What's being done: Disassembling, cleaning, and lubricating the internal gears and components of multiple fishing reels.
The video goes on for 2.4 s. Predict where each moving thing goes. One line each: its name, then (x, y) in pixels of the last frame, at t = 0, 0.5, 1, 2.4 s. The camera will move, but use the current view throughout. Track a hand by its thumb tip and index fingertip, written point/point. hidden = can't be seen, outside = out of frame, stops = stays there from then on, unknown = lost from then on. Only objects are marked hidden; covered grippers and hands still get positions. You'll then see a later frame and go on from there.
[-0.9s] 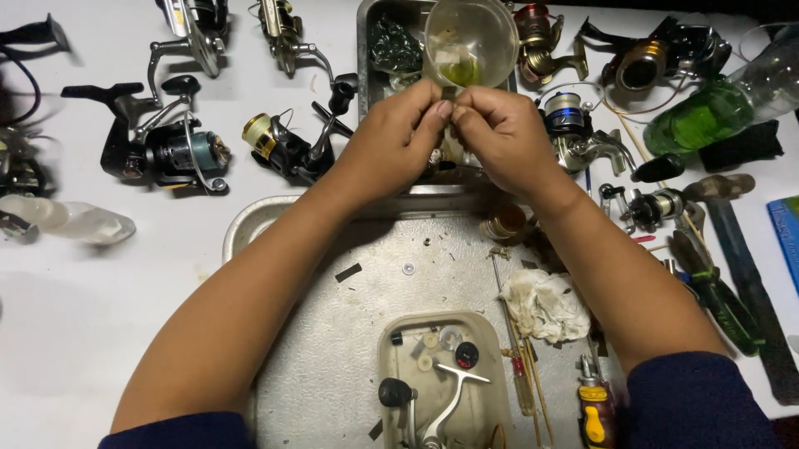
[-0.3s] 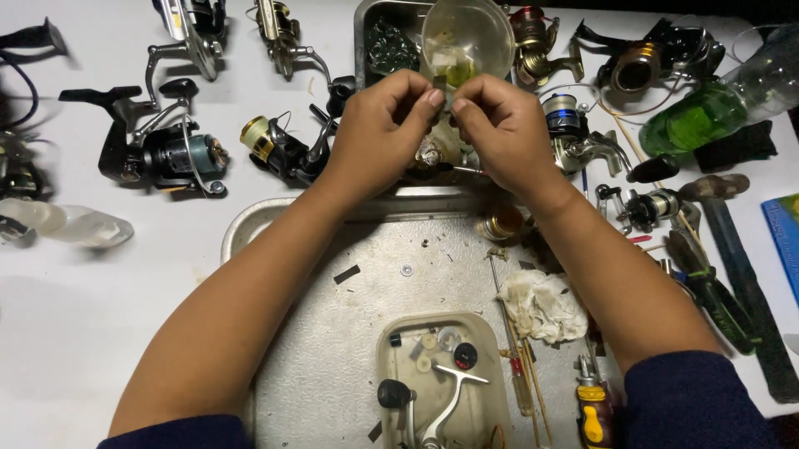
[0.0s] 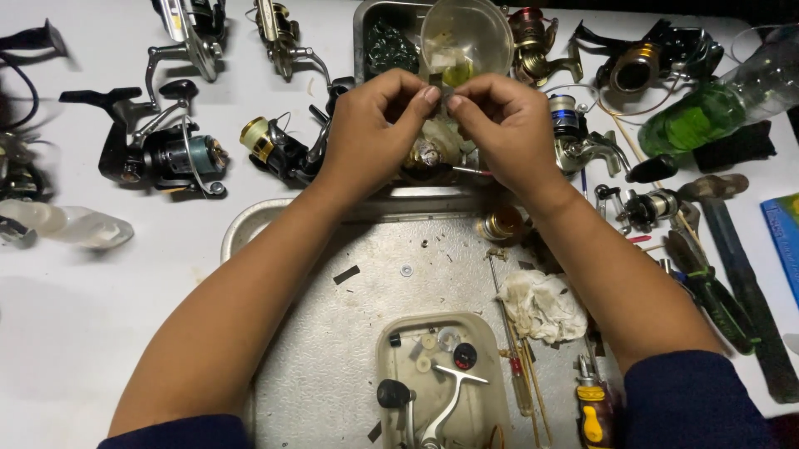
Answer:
left hand: (433, 92)/(434, 103) (439, 102)/(440, 98) (432, 97)/(435, 105) (441, 113)/(443, 116)
right hand: (450, 101)/(450, 104) (454, 105)/(450, 117) (442, 108)/(439, 108) (455, 111)/(459, 133)

